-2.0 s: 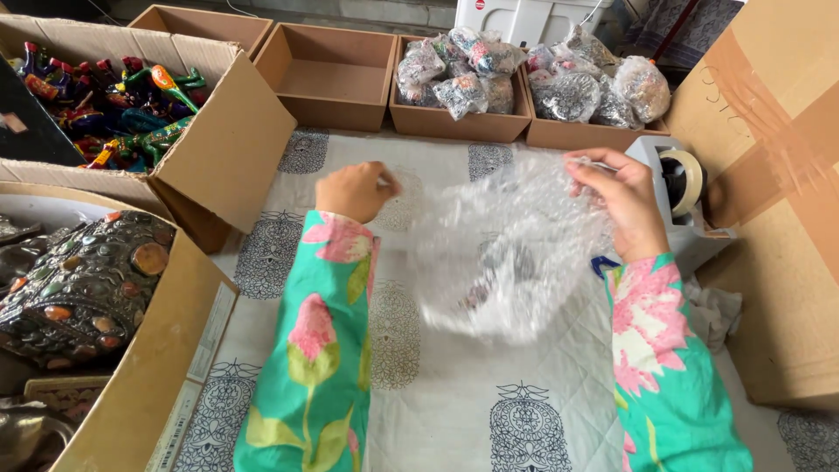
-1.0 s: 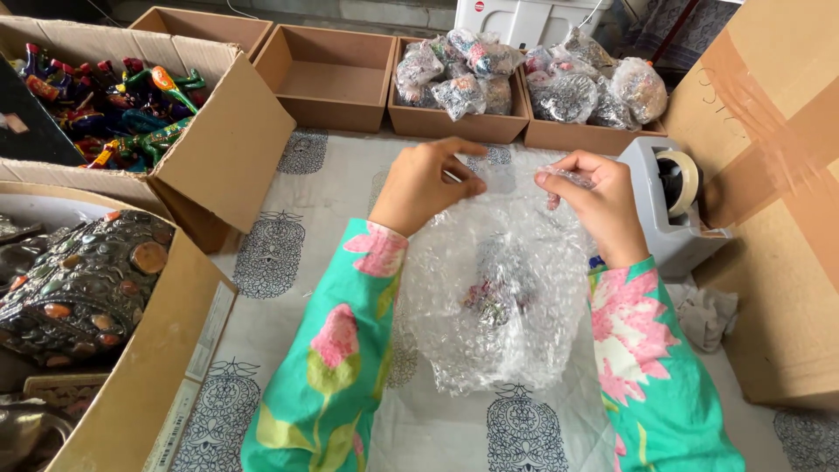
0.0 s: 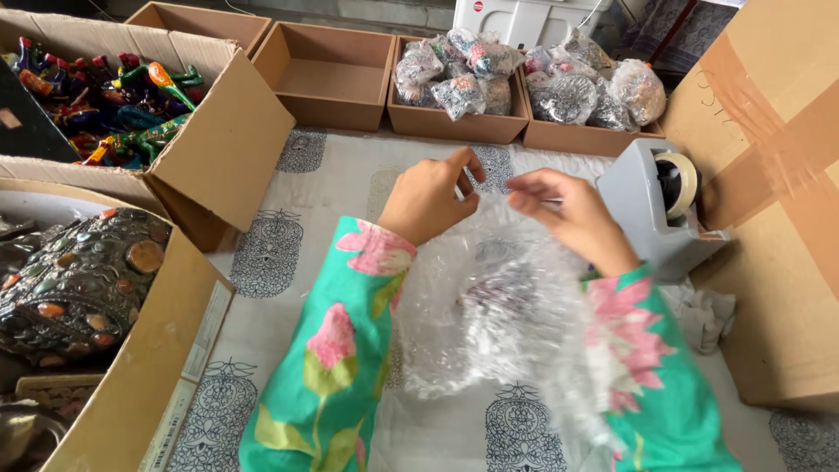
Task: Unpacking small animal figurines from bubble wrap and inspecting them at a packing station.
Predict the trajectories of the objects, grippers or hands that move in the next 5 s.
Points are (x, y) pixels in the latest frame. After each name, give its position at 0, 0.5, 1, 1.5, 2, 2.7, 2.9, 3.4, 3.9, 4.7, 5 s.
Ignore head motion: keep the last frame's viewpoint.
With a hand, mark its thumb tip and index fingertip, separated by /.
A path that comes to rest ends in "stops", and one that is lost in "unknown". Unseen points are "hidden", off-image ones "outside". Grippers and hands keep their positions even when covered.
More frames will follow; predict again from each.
clear bubble wrap sheet: (501, 302) (503, 311) (503, 304) (518, 303) (503, 311) (531, 287) (523, 283) (546, 304) (524, 318) (513, 315) (526, 310)
left hand: (475, 198)/(475, 177) (495, 184)/(481, 171) (497, 188)/(489, 169) (504, 204)/(507, 188) (496, 213)/(494, 203) (502, 199)/(501, 188) (481, 161)/(483, 160) (441, 139)/(443, 136) (502, 185)/(492, 178) (508, 196)/(513, 186) (513, 204)/(519, 198)
right hand: (513, 204)/(512, 187) (514, 195)/(519, 189) (519, 187)/(534, 180) (524, 175)/(568, 157) (515, 190)/(550, 164) (559, 177)/(584, 158) (550, 184)/(573, 166) (554, 181)/(567, 163) (518, 193)/(529, 180) (531, 194)/(554, 177) (535, 195)/(560, 178)

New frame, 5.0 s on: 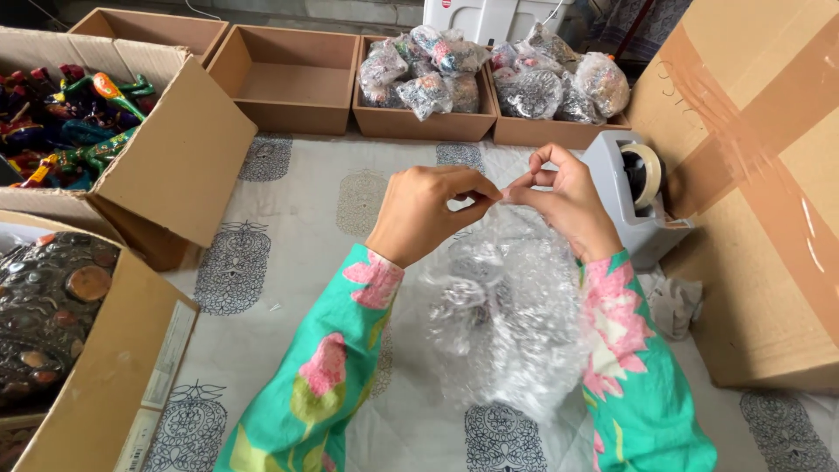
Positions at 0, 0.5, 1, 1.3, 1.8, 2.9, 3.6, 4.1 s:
clear bubble wrap sheet: (506, 308) (521, 283) (524, 315) (526, 329) (491, 308) (499, 310) (505, 322) (497, 312)
left hand: (486, 202)/(491, 196) (476, 160)/(464, 122) (487, 196)/(478, 186) (530, 239)/(489, 217) (451, 210)/(443, 210) (444, 205)/(437, 195) (509, 229)/(471, 202) (441, 196)/(439, 185)
right hand: (510, 191)/(534, 173) (534, 183)/(548, 170) (522, 181)/(527, 174) (514, 184)/(519, 177) (510, 178)/(507, 184) (498, 197)/(517, 202) (488, 203)/(497, 206) (488, 206)/(499, 208)

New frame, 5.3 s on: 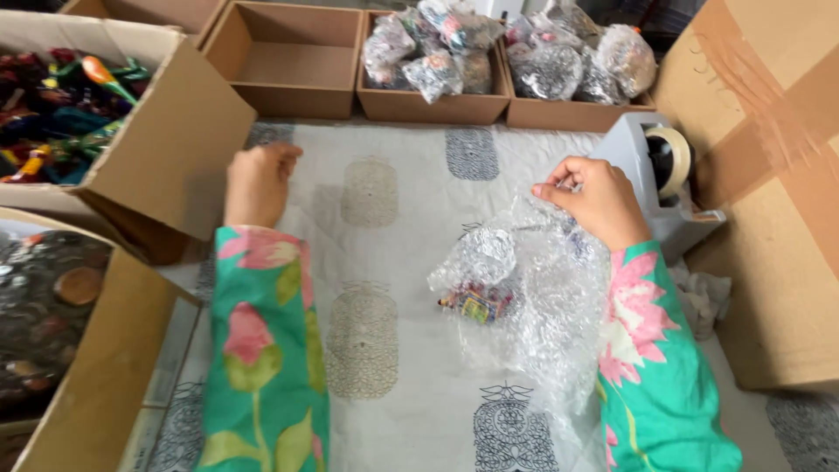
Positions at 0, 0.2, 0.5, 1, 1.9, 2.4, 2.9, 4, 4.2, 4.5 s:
clear bubble wrap sheet: (527, 302) (523, 299) (531, 300) (531, 299) (531, 305) (528, 309) (520, 316) (517, 303) (521, 322) (530, 320)
left hand: (281, 164)/(298, 151) (295, 190)/(295, 185) (324, 193)/(311, 191) (315, 190)/(307, 172) (345, 187)/(332, 185) (281, 184)/(265, 184) (271, 199)/(266, 198) unknown
right hand: (535, 191)/(555, 188) (535, 193)/(554, 189) (532, 195)/(551, 191) (531, 197)/(551, 194) (527, 200)/(546, 197) (520, 199)/(539, 196) (514, 202)/(534, 199) (524, 194)/(544, 188) (523, 202)/(542, 195) (522, 208)/(541, 204)

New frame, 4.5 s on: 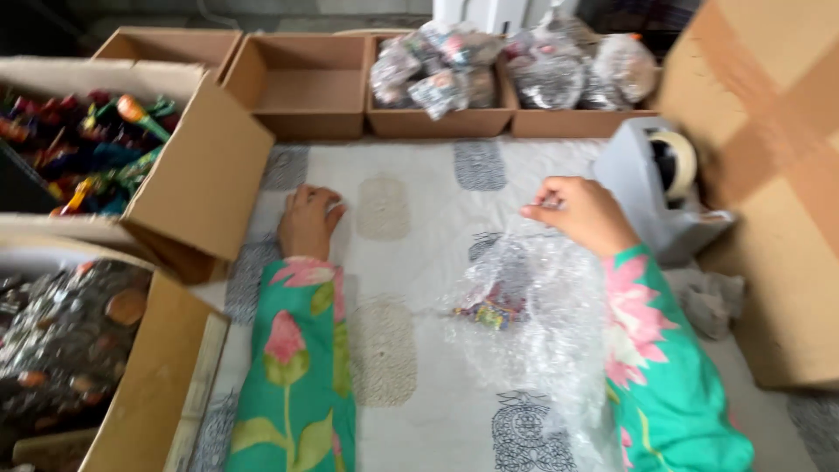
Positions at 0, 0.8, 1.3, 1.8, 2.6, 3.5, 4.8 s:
clear bubble wrap sheet: (535, 321) (527, 319) (529, 315) (527, 324) (542, 378) (522, 320) (422, 293)
left hand: (344, 210)/(335, 202) (342, 186)/(325, 202) (327, 198)/(326, 184) (336, 187)/(324, 195) outside (496, 232)/(467, 160) (367, 205)/(373, 202)
right hand: (524, 215)/(541, 210) (515, 213)/(533, 210) (517, 216)/(534, 210) (514, 216)/(533, 211) (513, 207)/(522, 194) (498, 207)/(509, 203) (522, 241)/(513, 224)

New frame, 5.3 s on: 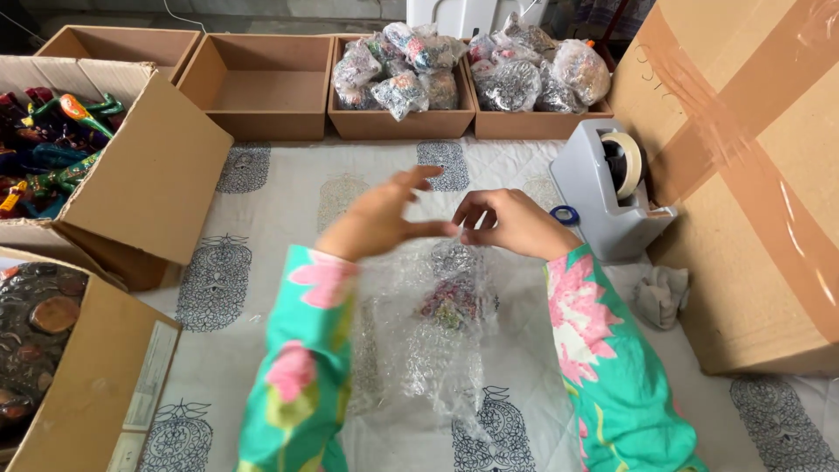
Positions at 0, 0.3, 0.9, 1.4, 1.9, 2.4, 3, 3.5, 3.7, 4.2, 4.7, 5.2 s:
clear bubble wrap sheet: (426, 334) (416, 327) (433, 317) (425, 309) (423, 289) (426, 294) (436, 296) (458, 284) (462, 282) (461, 299) (449, 304) (444, 311)
left hand: (447, 235)/(432, 173) (440, 221)/(433, 213) (420, 233)/(412, 228) (453, 212)/(451, 195) (405, 159)/(401, 158) (410, 162)/(406, 170) (404, 175)/(396, 177) (428, 182)/(420, 184) (436, 188)/(431, 192) (470, 199)/(454, 172) (454, 185)/(448, 183) (453, 200)/(455, 189)
right hand: (464, 242)/(460, 226) (460, 247)/(455, 218) (487, 233)/(480, 216) (462, 218)/(460, 194) (457, 254)/(463, 197) (458, 224)/(456, 191) (455, 212)/(461, 210) (493, 177)/(502, 181) (503, 177)/(506, 179) (490, 188)/(487, 187) (463, 215)/(468, 191) (456, 238)/(466, 211)

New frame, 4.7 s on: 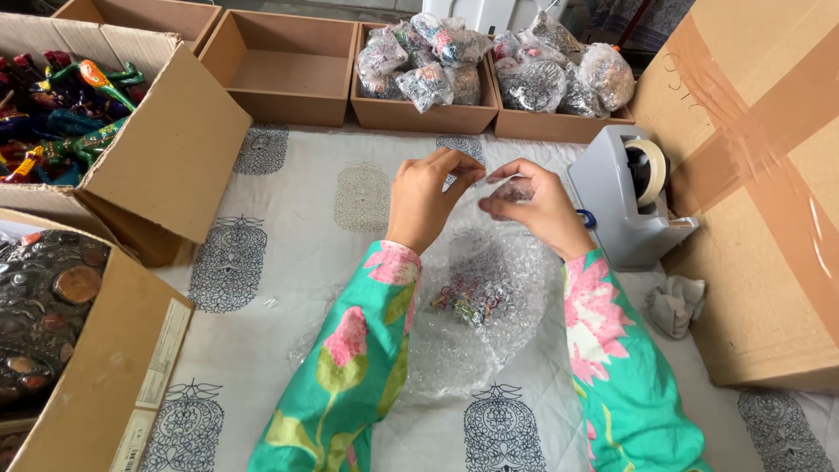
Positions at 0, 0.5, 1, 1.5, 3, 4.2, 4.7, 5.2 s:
clear bubble wrap sheet: (465, 295) (459, 302) (461, 296) (458, 295) (457, 303) (450, 309) (448, 308) (406, 288)
left hand: (481, 175)/(474, 173) (477, 190)/(481, 179) (459, 174)/(450, 177) (446, 172)/(447, 180) (484, 199)/(459, 148) (477, 218)/(496, 203) (476, 219)/(495, 207) (437, 163)/(443, 151)
right hand: (485, 206)/(491, 182) (474, 230)/(486, 203) (477, 200)/(484, 187) (477, 200)/(482, 194) (498, 184)/(486, 196) (502, 191)/(502, 191) (497, 196)/(499, 198) (527, 190)/(529, 187)

